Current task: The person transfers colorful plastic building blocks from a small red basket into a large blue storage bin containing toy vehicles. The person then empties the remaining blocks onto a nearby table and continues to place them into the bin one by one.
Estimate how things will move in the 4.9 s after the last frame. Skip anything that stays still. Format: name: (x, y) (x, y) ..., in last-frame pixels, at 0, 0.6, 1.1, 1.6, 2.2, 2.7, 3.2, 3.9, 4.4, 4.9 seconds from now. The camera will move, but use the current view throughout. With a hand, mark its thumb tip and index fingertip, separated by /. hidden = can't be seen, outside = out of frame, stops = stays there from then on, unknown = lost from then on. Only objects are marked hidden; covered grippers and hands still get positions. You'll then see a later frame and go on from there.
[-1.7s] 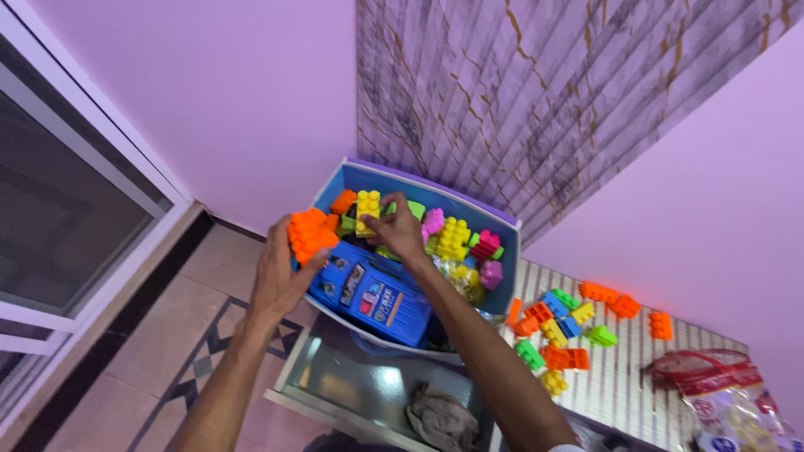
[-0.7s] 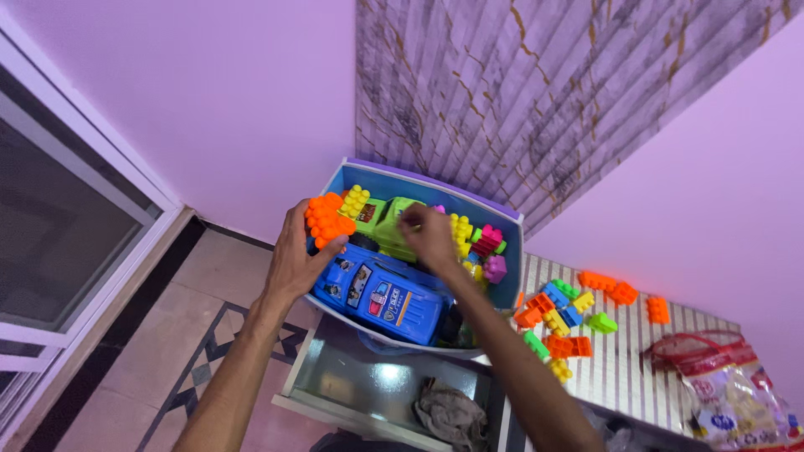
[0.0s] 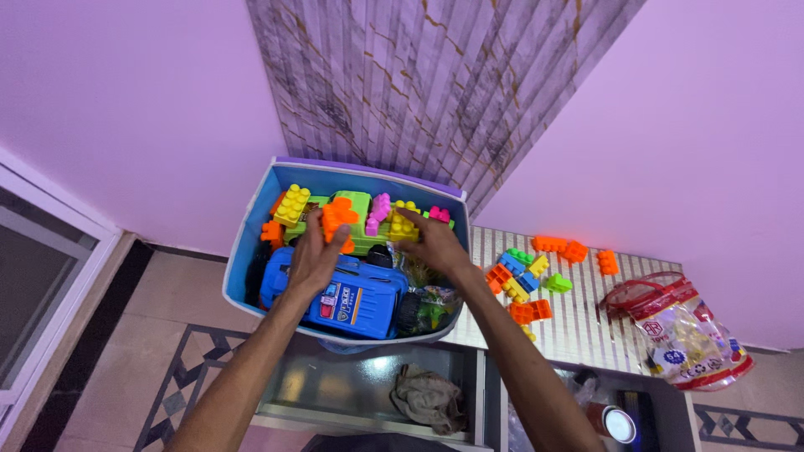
orange wheeled building block: (338, 220) (337, 219) (345, 230) (339, 225) (331, 216) (342, 238) (314, 210) (236, 160) (409, 203) (493, 230)
blue toy police car: (342, 296) (342, 296) (342, 294) (330, 297) (334, 294) (338, 299) (330, 286) (387, 254) (585, 251) (634, 354)
left hand: (344, 226)/(323, 211) (348, 220)/(317, 205) (349, 236)/(332, 226) (344, 230)/(325, 217) (334, 224)/(320, 211) (353, 258)/(324, 224) (326, 221)/(303, 200) (214, 170)/(236, 148) (417, 236)/(396, 182) (500, 265)/(488, 204)
right hand: (396, 250)/(400, 208) (396, 324)/(387, 259) (399, 325)/(368, 265) (380, 340)/(359, 271) (394, 319)/(374, 250) (393, 340)/(370, 274) (378, 323)/(355, 263) (443, 279)/(447, 211) (625, 305)/(654, 271) (651, 390)/(697, 396)

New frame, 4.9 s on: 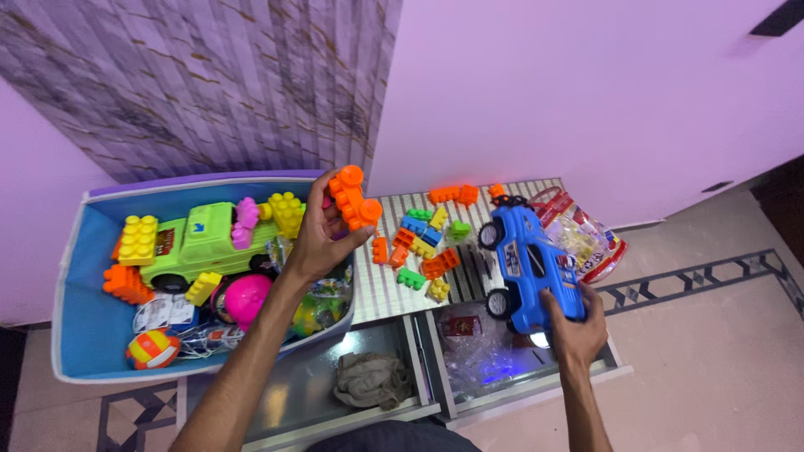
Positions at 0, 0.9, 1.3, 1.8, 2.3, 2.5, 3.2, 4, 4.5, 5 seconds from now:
orange wheeled building block: (353, 198) (322, 220) (219, 253) (93, 302) (41, 317) (39, 325) (42, 325) (97, 289) (141, 290) (175, 315)
blue toy police car: (533, 266) (505, 244) (510, 231) stops
yellow stacked block piece: (286, 213) (286, 213) (286, 213) (281, 213) (201, 271) (172, 325) (190, 330) stops
left hand: (370, 231)/(342, 173) (341, 251)/(303, 196) (250, 279)/(198, 230) (142, 321)/(69, 275) (103, 337)/(28, 287) (97, 343)/(26, 291) (102, 343)/(32, 291) (164, 303)/(73, 256) (131, 305)/(120, 272) (148, 307)/(154, 301)
right hand: (544, 295)/(581, 286) (501, 272)/(542, 255) (486, 249)/(516, 225) (284, 235)/(285, 197) (226, 285)/(207, 252) (201, 334)/(171, 316) (201, 344)/(164, 330) (176, 287)/(166, 254) (197, 282)/(193, 256) (170, 298)/(172, 274)

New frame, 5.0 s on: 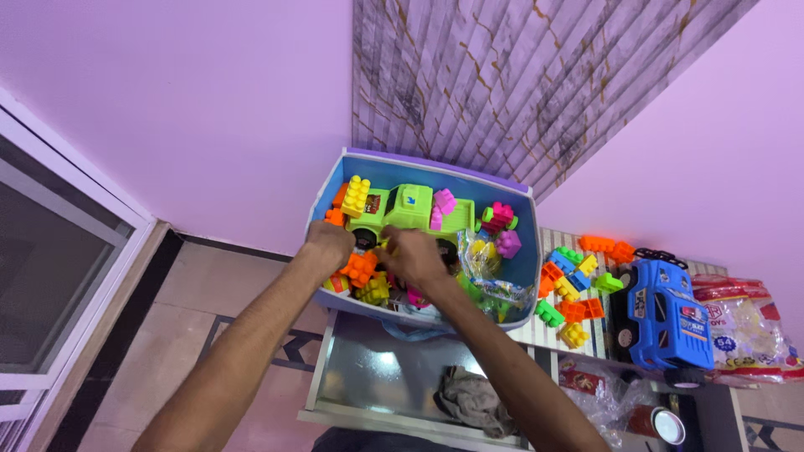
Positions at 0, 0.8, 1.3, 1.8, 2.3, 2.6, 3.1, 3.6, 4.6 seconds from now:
yellow eight-stud block: (356, 196) (356, 196) (356, 196) (387, 198) (424, 232) stops
lime green toy pickup truck: (410, 213) (407, 216) (412, 208) (480, 148) (472, 168) (429, 162) (402, 147) (580, 172) (563, 266)
long pink building block: (442, 207) (435, 213) (458, 213) (529, 196) (518, 204) (481, 195) (491, 220) (474, 221) (441, 223)
left hand: (337, 251)/(339, 249) (346, 227)/(340, 190) (337, 204)/(337, 191) (376, 217)/(373, 206) (421, 222)/(412, 187) (420, 172)/(419, 166) (357, 151)/(370, 146) (511, 165)/(511, 161) (482, 275)/(491, 247)
right hand: (377, 251)/(382, 232) (421, 243)/(439, 196) (436, 240)/(460, 187) (490, 200)/(512, 168) (482, 214)/(515, 181) (448, 215)/(484, 169) (492, 235)/(492, 205) (626, 220)/(622, 192) (547, 298)/(564, 301)

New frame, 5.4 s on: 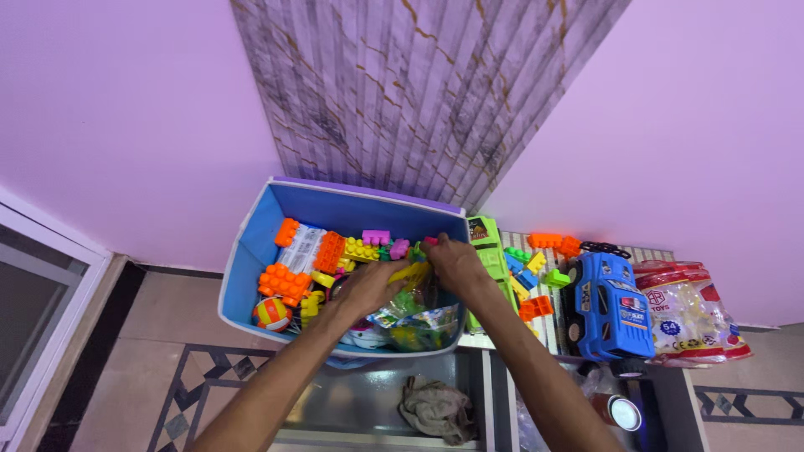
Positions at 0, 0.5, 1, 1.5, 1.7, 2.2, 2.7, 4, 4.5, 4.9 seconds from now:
red block with green wheels: (431, 242) (424, 246) (423, 246) (423, 236) (429, 231) (462, 221) (544, 194) (672, 288) (606, 270) (539, 242)
small pink building block: hidden hidden (433, 254) (445, 245) (454, 242) (480, 240) (558, 229) (677, 320) (620, 299) (568, 264)
green and yellow toy bird in plastic bag: (418, 309) (419, 314) (416, 317) (421, 313) (423, 308) (419, 303) (438, 223) (562, 259) (542, 248) (542, 248)
left hand: (406, 285)/(410, 260) (392, 299)/(399, 289) (406, 290)/(406, 266) (418, 313)/(405, 297) (417, 311)/(411, 286) (382, 304)/(388, 294) (384, 233)/(393, 221) (541, 273)/(537, 241) (599, 292)/(596, 237) (525, 241)/(518, 220)
right hand: (440, 267)/(424, 247) (430, 260)/(432, 234) (427, 261)/(435, 234) (426, 252)/(441, 223) (437, 246)/(451, 223) (471, 235)/(481, 216) (564, 217)/(567, 198) (691, 310)/(691, 297) (623, 289)/(623, 272) (575, 260)/(563, 235)

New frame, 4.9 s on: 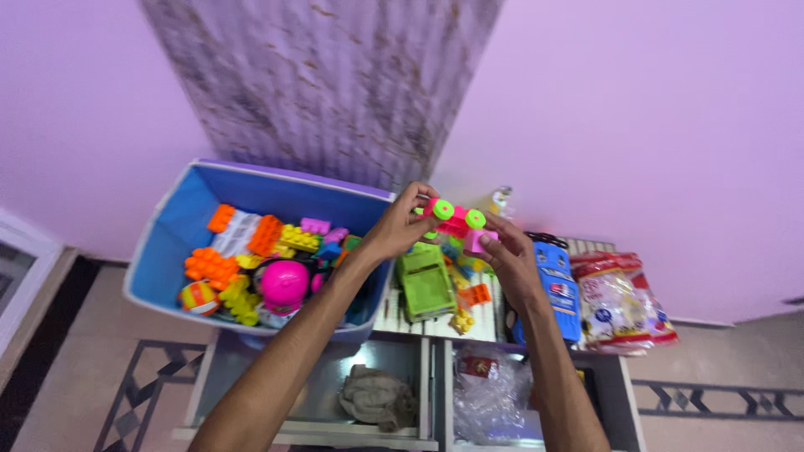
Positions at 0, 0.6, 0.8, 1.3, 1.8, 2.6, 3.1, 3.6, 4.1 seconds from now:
red block with green wheels: (454, 220) (311, 224) (329, 260) (355, 304) (338, 301) stops
small pink building block: (480, 241) (348, 258) (363, 248) (369, 243) (362, 241) (354, 302) stops
orange rectangular building block: (474, 295) (474, 295) (474, 295) (474, 295) (474, 295) (474, 295) (474, 295) (474, 294) (460, 212)
small blue building block: (328, 251) (328, 251) (328, 251) (328, 251) (328, 251) (335, 255) (334, 256) (333, 290) (315, 291)
left hand: (440, 219)/(436, 199) (304, 239)/(309, 215) (322, 264)/(328, 249) (344, 303)/(360, 295) (330, 291)/(340, 286) (320, 272)/(333, 262) (329, 266)/(331, 251) (325, 293)/(341, 278) (311, 276)/(315, 259)
right hand: (483, 237)/(478, 214) (349, 275)/(345, 249) (361, 264)/(358, 238) (362, 256)/(371, 232) (359, 256)/(361, 231) (351, 259)/(349, 240) (483, 290)/(490, 275) (473, 309)/(481, 286) (455, 227)/(467, 198)

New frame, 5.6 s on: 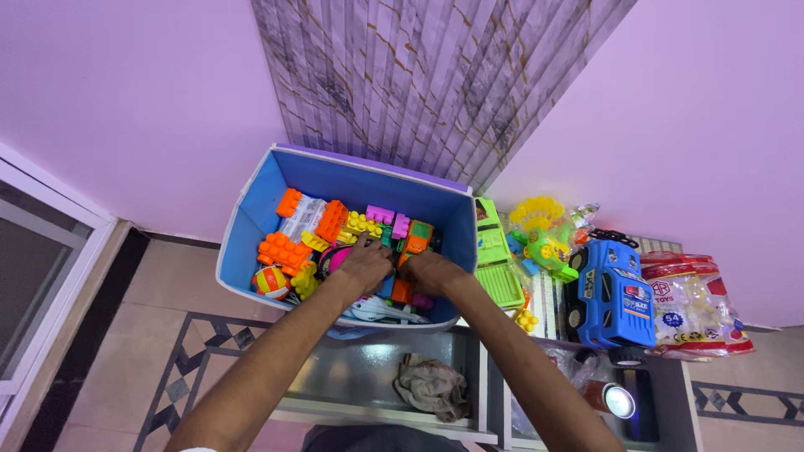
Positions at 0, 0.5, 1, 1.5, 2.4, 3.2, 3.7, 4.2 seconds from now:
small yellow building block: (525, 320) (525, 320) (525, 320) (525, 320) (525, 320) (541, 319) (576, 287) (532, 242)
left hand: (373, 283)/(382, 275) (372, 277)/(391, 271) (382, 280)/(397, 269) (384, 280)/(389, 260) (532, 297)/(540, 292) (502, 310)/(511, 304) (538, 304)/(561, 271) (533, 247)/(524, 220)
right hand: (417, 290)/(405, 278) (411, 303)/(412, 289) (405, 309)/(400, 286) (418, 265)/(409, 258) (530, 324)/(531, 312) (528, 344)/(523, 325) (566, 291)/(569, 278) (518, 259)/(520, 228)

